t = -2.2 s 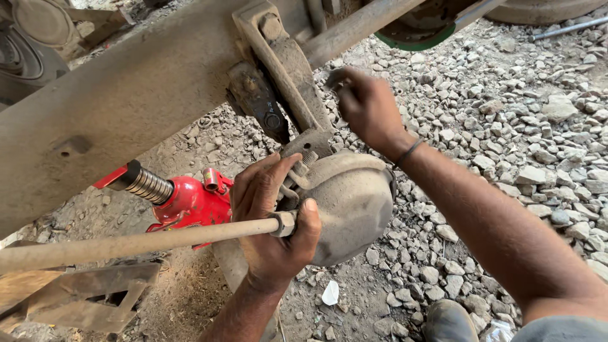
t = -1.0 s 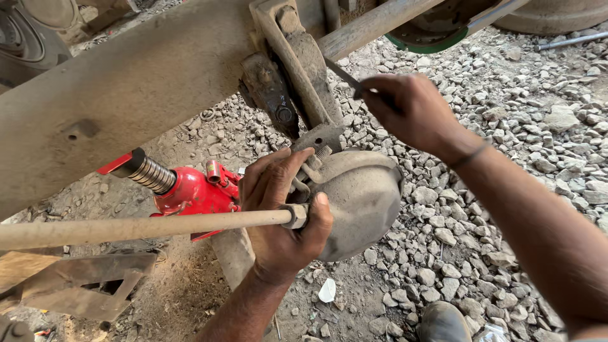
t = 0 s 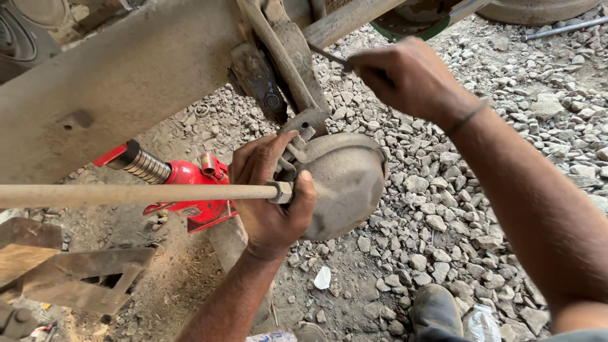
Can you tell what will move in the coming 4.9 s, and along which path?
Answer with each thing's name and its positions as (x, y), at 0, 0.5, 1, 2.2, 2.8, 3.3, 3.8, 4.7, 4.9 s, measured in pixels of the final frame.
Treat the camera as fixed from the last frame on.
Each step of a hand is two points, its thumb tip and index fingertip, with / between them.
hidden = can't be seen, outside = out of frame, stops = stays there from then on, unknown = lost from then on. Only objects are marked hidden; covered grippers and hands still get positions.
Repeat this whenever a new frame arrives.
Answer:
thin flat metal scraper blade: (330, 56) (327, 60) (320, 45) (308, 64) (300, 43) (295, 32) (357, 11) outside (378, 35)
left hand: (308, 169)/(291, 132) (308, 169)/(291, 132) (303, 173)/(287, 135) (283, 175)/(265, 139) (287, 175)/(270, 140) (293, 174)/(277, 138) stops
right hand: (360, 66)/(348, 67) (352, 71)/(346, 72) (335, 50)/(331, 50) (335, 63)/(332, 68) (329, 56)/(331, 66) (316, 39)/(317, 46) unknown

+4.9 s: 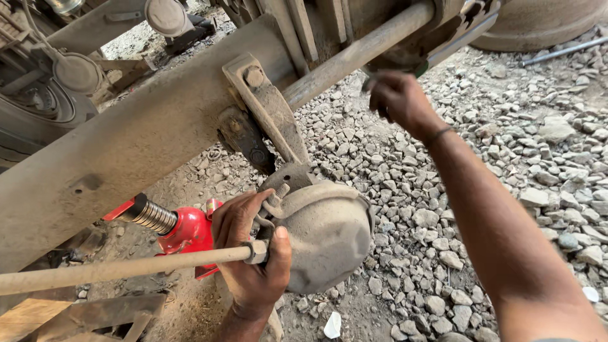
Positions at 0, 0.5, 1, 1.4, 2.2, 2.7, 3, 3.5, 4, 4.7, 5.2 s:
thin flat metal scraper blade: (369, 80) (449, 44) hidden hidden (408, 59) (353, 86) (371, 63) (370, 70) (376, 59) (351, 93) (427, 34)
left hand: (283, 229)/(268, 193) (290, 226)/(274, 192) (293, 224)/(275, 190) (293, 223)/(274, 190) (293, 225)/(276, 190) (293, 225)/(275, 191) (295, 223)/(278, 189) stops
right hand: (379, 81)/(372, 81) (466, 53)/(461, 59) (428, 31)/(425, 38) (413, 45)/(408, 48) (410, 77)/(406, 75) (355, 94)/(348, 93) (356, 88)/(347, 82) (353, 99)/(343, 94) (368, 82)/(361, 79) (356, 100)/(342, 99) (417, 43)/(412, 42)

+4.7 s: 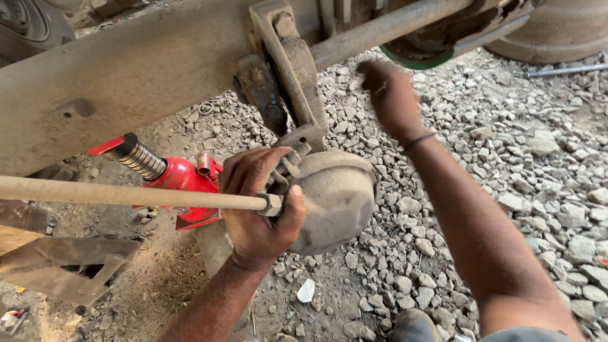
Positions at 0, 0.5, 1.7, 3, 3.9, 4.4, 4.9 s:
thin flat metal scraper blade: (366, 68) (453, 21) hidden (379, 36) outside (496, 8) outside
right hand: (369, 77)/(356, 72) (442, 29)/(437, 27) (390, 45)/(380, 43) (388, 61)/(375, 39) (470, 10)/outside (509, 16)/(503, 7) (484, 1)/outside

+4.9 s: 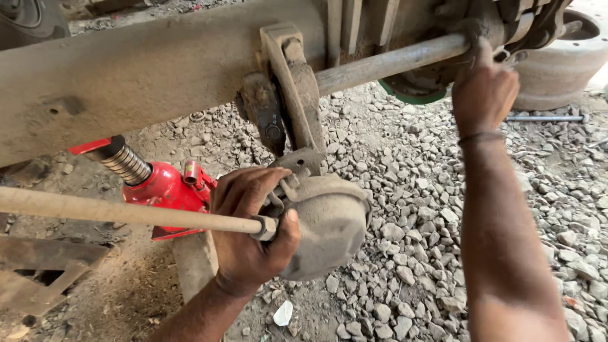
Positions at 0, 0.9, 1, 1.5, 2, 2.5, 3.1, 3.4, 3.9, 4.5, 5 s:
thin flat metal scraper blade: (475, 36) (468, 53) (480, 47) (494, 42) (482, 44) (481, 35) (480, 36) (483, 51) (476, 71) (476, 70) (460, 74)
right hand: (473, 51)/(476, 41) (480, 69)/(480, 52) (483, 61)/(483, 46) (489, 59)/(493, 44) (482, 56)/(487, 40) (476, 52)/(470, 45) (499, 57)/(490, 48) (493, 75)/(487, 57) (474, 96)/(476, 86) (476, 78)/(471, 82) (463, 78)/(461, 71)

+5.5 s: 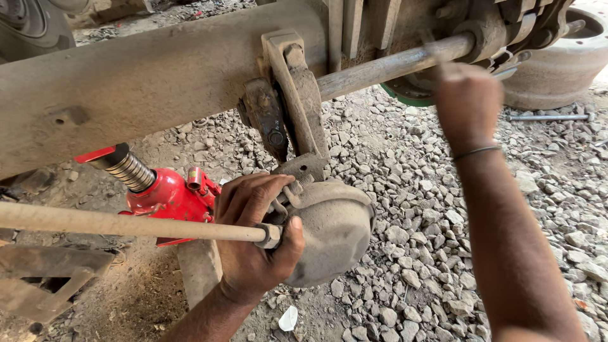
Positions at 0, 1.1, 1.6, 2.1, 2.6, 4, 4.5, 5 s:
thin flat metal scraper blade: (432, 48) (468, 37) (467, 43) (389, 52) (435, 43) (397, 93) (340, 109) (339, 110)
right hand: (443, 65)/(444, 64) (470, 39)/(465, 43) (463, 47)/(457, 48) (392, 74)/(384, 61) (453, 65)/(432, 50) (431, 86)/(424, 88) (377, 108)/(364, 113) (359, 120)/(347, 126)

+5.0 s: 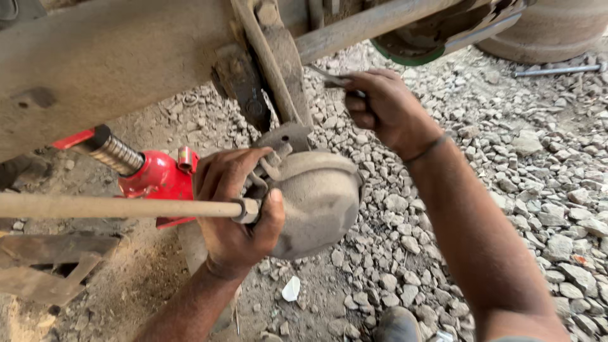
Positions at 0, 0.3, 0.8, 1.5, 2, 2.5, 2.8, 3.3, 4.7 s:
thin flat metal scraper blade: (328, 76) (398, 63) (431, 22) (339, 63) (336, 66) (332, 69) (329, 57) (324, 59) (382, 36)
right hand: (350, 85)/(337, 93) (415, 76)/(407, 73) (421, 38)/(417, 28) (351, 79)/(342, 72) (319, 96)/(308, 88) (332, 85)/(328, 78) (316, 77)/(313, 69) (315, 87)/(310, 80) (378, 57)/(370, 49)

